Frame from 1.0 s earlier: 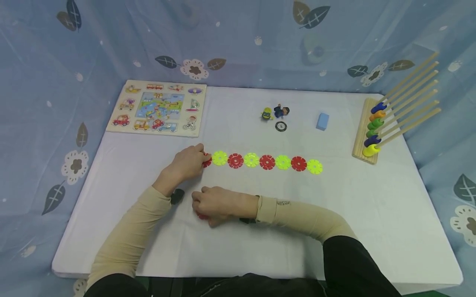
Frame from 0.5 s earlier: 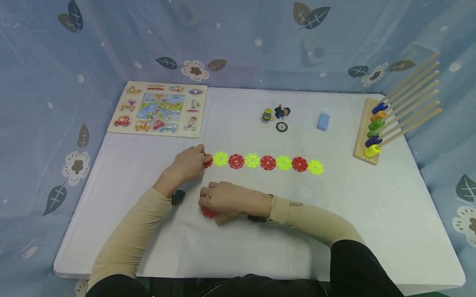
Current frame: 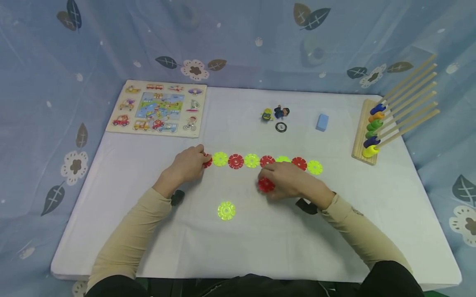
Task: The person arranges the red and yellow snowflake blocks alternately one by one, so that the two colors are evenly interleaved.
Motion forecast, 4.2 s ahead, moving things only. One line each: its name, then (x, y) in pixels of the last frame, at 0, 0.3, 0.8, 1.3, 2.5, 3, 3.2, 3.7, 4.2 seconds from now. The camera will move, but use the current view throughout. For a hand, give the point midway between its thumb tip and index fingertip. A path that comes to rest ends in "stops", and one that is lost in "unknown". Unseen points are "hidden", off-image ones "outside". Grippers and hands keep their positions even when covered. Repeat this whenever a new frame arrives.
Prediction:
red snowflake block: (266, 185) (309, 166) (329, 165) stops
yellow snowflake block: (226, 210) (226, 210) (226, 210) (226, 210) hidden (232, 210) (252, 198) (302, 171) (346, 167)
right hand: (266, 189) (308, 170) (331, 167) (328, 167) (224, 216) (232, 213) (250, 201) (301, 176) (345, 168)

